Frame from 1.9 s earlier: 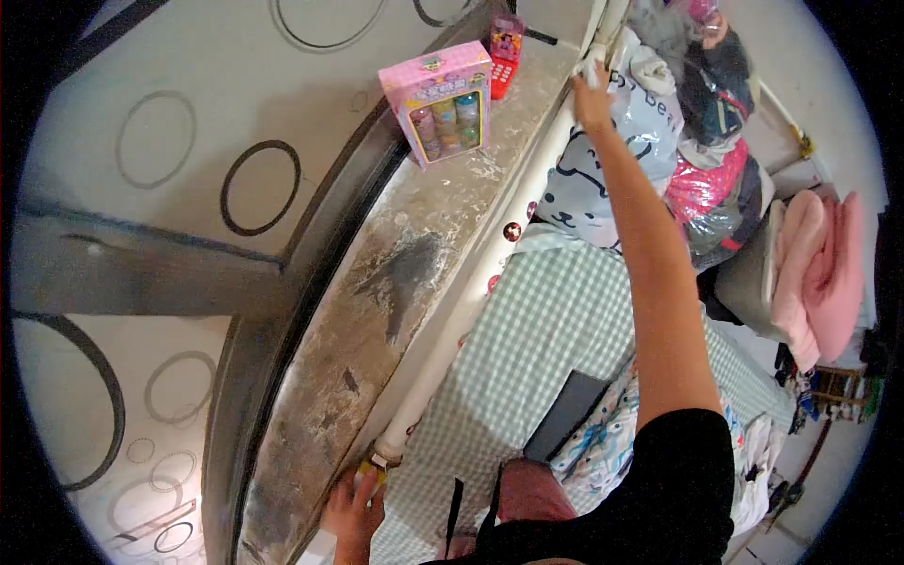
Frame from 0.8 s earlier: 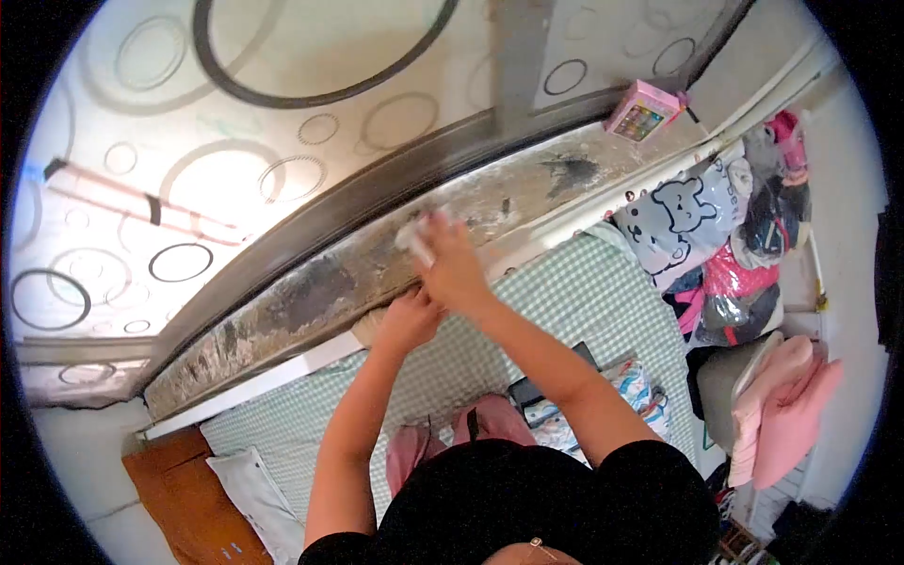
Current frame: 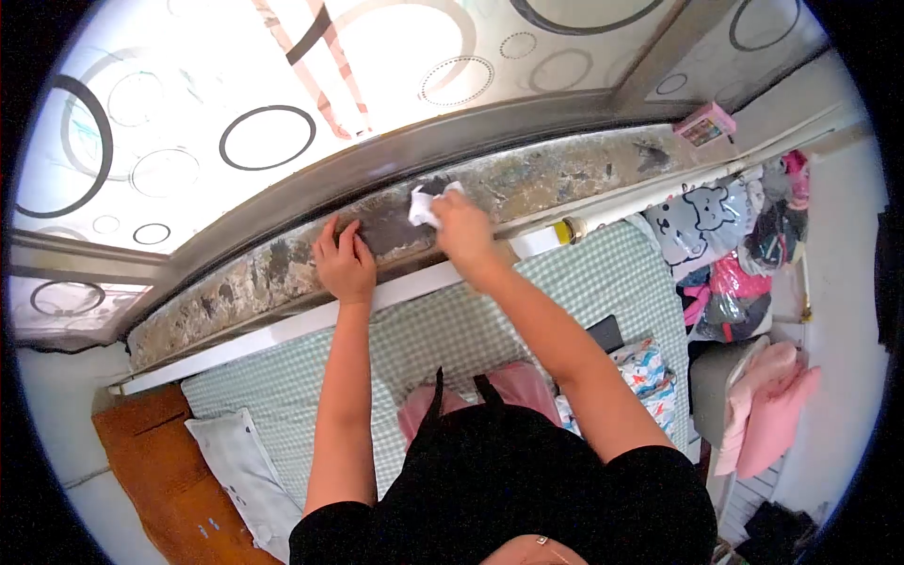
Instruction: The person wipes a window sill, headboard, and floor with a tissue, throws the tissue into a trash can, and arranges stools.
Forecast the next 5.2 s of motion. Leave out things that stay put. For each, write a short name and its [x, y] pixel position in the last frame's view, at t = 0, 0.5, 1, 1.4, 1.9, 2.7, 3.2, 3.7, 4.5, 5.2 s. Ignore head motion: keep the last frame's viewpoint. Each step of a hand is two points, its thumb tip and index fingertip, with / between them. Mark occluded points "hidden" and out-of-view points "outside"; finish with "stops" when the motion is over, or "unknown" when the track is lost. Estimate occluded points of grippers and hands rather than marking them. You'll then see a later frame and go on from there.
white crumpled tissue: [429, 205] [450, 174] [600, 167] [582, 154] [567, 172] [634, 153] [634, 153] [634, 153] [620, 141] [714, 136]
pink toy box: [705, 126] [705, 126] [705, 126] [705, 126] [705, 126] [710, 125] [673, 119] stops
red toy flip phone: [737, 132] [737, 132] [737, 132] [737, 132] [737, 132] [737, 132] [737, 132] [722, 127] [688, 138] [688, 138]
left hand: [354, 235]/[354, 226] [361, 241]/[356, 218] [358, 238]/[359, 218] [361, 235]/[370, 215] [548, 170]/[552, 147] [571, 166]/[568, 148] stops
right hand: [446, 226]/[440, 213] [445, 192]/[448, 184] [589, 180]/[597, 180] [559, 168]/[564, 154] [583, 181]/[582, 170] [705, 123]/[737, 142] [663, 125]/[700, 119] [703, 128]/[717, 121] [619, 157]/[627, 143] [714, 144]/[716, 140]

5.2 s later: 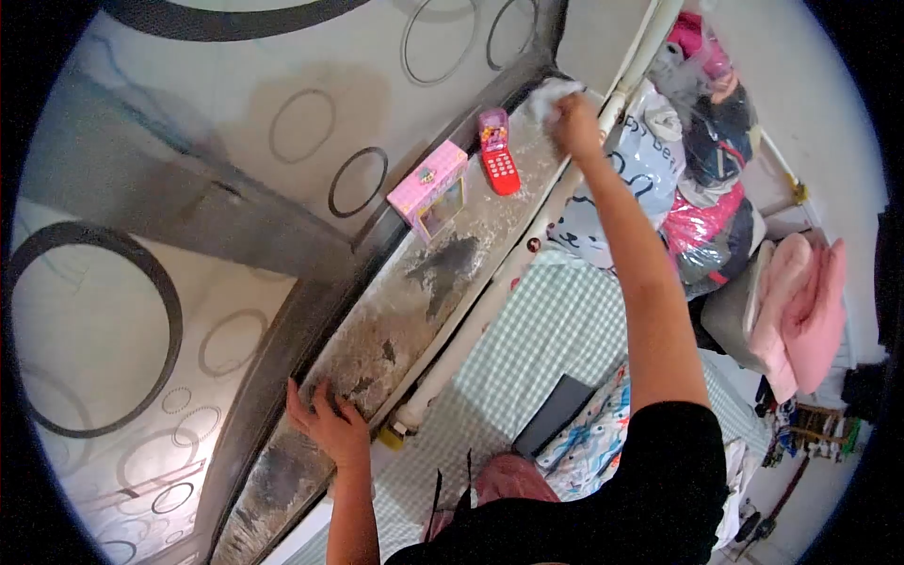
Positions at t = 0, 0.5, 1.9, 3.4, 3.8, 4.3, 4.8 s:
white crumpled tissue: [554, 99] [526, 122] [378, 325] [240, 518] [252, 507] [252, 508] [248, 520]
left hand: [335, 398]/[324, 383] [334, 399]/[321, 383] [251, 515]/[240, 513] [228, 549]/[219, 551] outside outside [244, 563]/outside
right hand: [557, 116]/[556, 107] [544, 128]/[533, 121] [384, 359]/[367, 343] [242, 526]/[236, 528] [260, 522]/[248, 523] stops

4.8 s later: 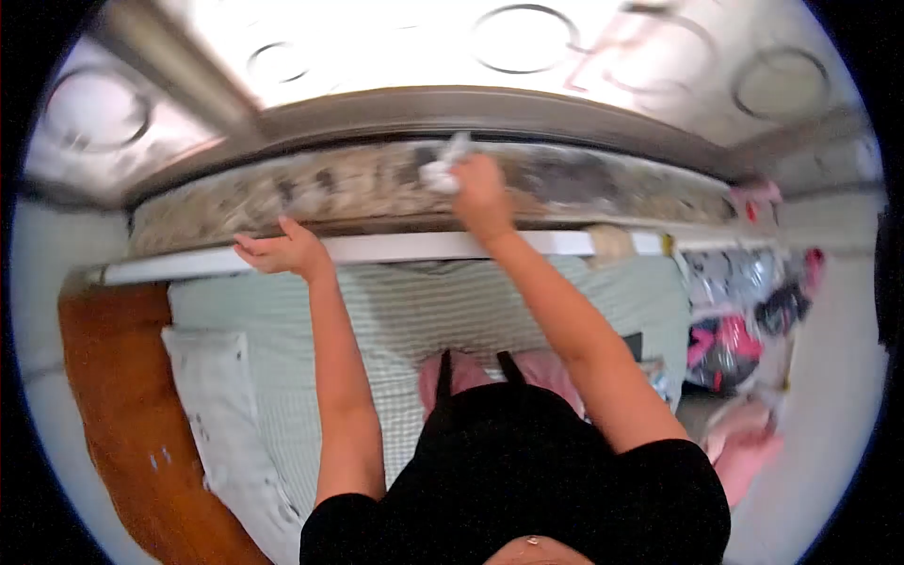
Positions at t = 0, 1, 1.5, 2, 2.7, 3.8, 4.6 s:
white crumpled tissue: [444, 168] [669, 186] [617, 176] [607, 162] [490, 160] [567, 165] [651, 189]
left hand: [282, 217]/[237, 239] [437, 153]/[413, 134] [438, 151]/[413, 135] [425, 156]/[400, 140] [423, 161]/[406, 138] [240, 179]/[220, 184] [371, 209]/[344, 191]
right hand: [465, 183]/[455, 172] [674, 200]/[675, 185] [629, 192]/[627, 176] [615, 171]/[611, 164] [502, 168]/[493, 159] [576, 181]/[573, 169] [650, 188]/[645, 181]

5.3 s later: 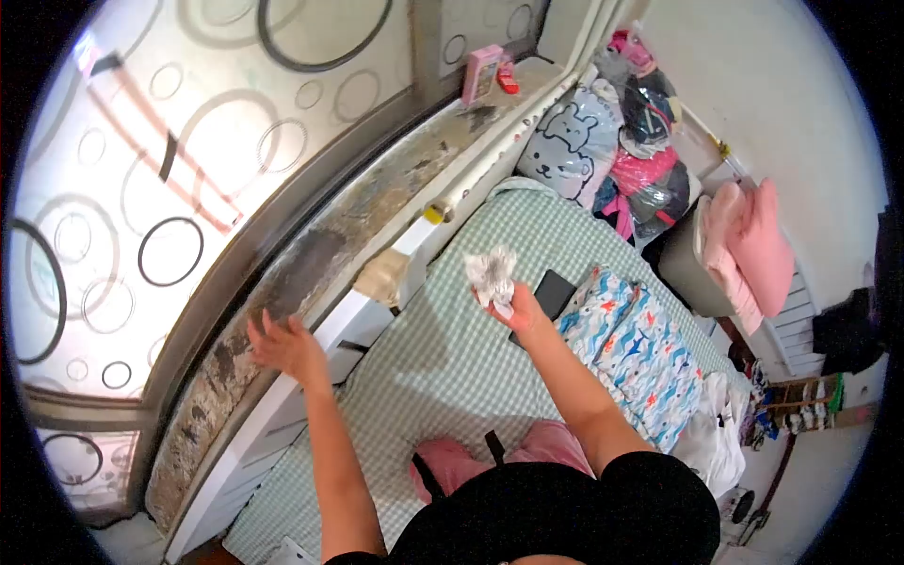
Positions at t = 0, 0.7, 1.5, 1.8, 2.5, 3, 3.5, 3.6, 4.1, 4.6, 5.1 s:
white crumpled tissue: [492, 277] [533, 320] [491, 334] [482, 333] [487, 330] [486, 326] [360, 366] [327, 365] [343, 355] [338, 352] [352, 354]
left hand: [290, 318]/[265, 312] [299, 311]/[284, 306] [306, 334]/[291, 328] [378, 404]/[365, 401] [360, 382]/[354, 384] [371, 395]/[356, 393] [361, 464]/[352, 475] stops
right hand: [494, 271]/[479, 264] [533, 311]/[524, 314] [494, 325]/[488, 327] [482, 326]/[475, 323] [487, 319]/[482, 322] [486, 318]/[482, 320] [366, 368]/[356, 364] [337, 360]/[329, 365] [352, 352]/[339, 356] [350, 352]/[337, 354] [348, 353]/[352, 351]

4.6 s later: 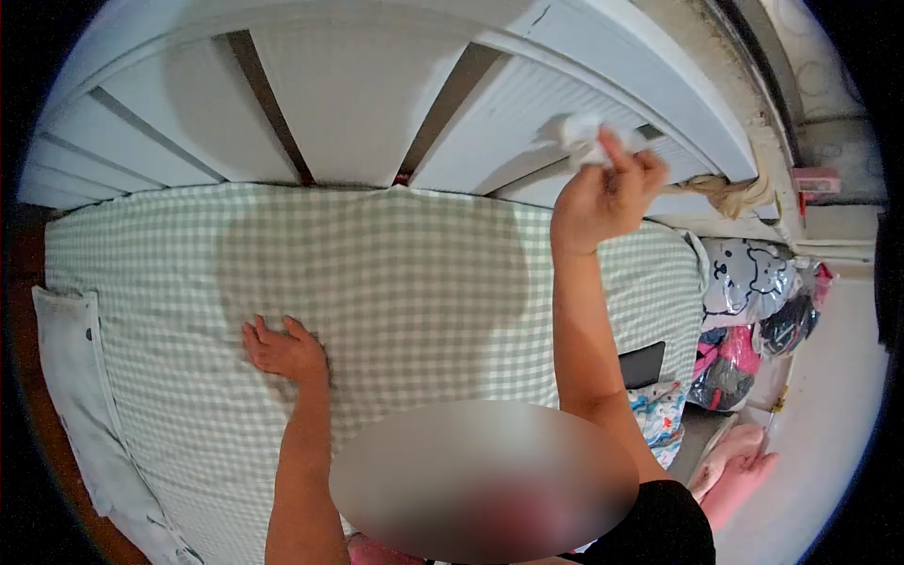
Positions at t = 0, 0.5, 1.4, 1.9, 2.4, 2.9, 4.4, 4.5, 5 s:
white crumpled tissue: [590, 140] [546, 172] [554, 158] [514, 132] [483, 139] [463, 149] hidden [148, 47] [272, 21]
right hand: [596, 166]/[599, 140] [545, 164]/[551, 170] [556, 151]/[558, 159] [515, 119]/[517, 135] [488, 117]/[499, 133] [464, 138]/[481, 151] [187, 16]/[185, 4] [156, 45]/[153, 36] [108, 56]/[118, 46]

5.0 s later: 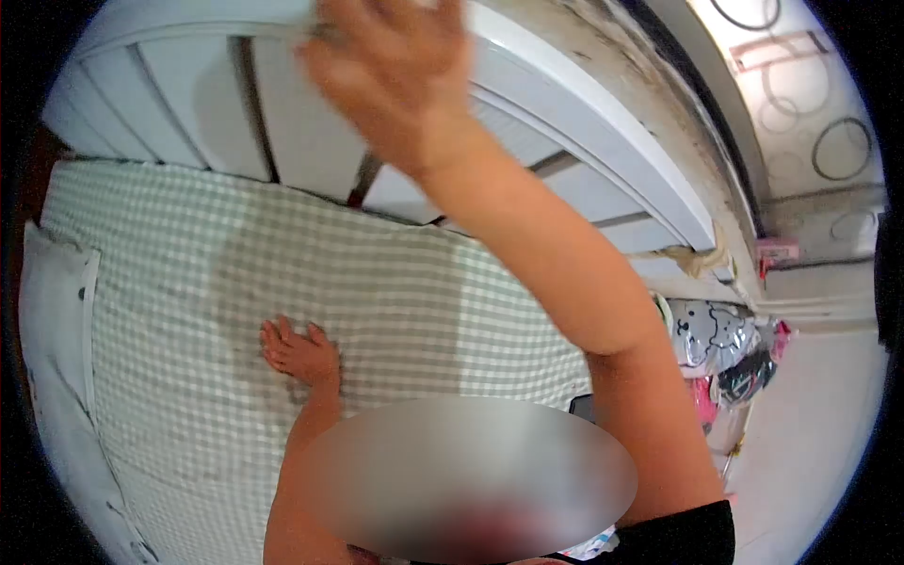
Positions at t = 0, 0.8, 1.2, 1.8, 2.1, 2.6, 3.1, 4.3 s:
white crumpled tissue: [484, 101] [577, 164] [695, 253] [695, 240] [625, 197] [214, 21] hidden hidden
left hand: [310, 324]/[280, 316] [306, 325]/[282, 317] [307, 323]/[282, 319] [310, 323]/[283, 320] [287, 333]/[259, 322] [134, 306]/[116, 319] [126, 306]/[109, 315] [129, 313]/[113, 316]
right hand: [335, 28]/[339, 24] [582, 170]/[594, 150] [686, 244]/[703, 243] [686, 250]/[704, 242] [633, 210]/[649, 195] [237, 25]/[238, 6] unknown

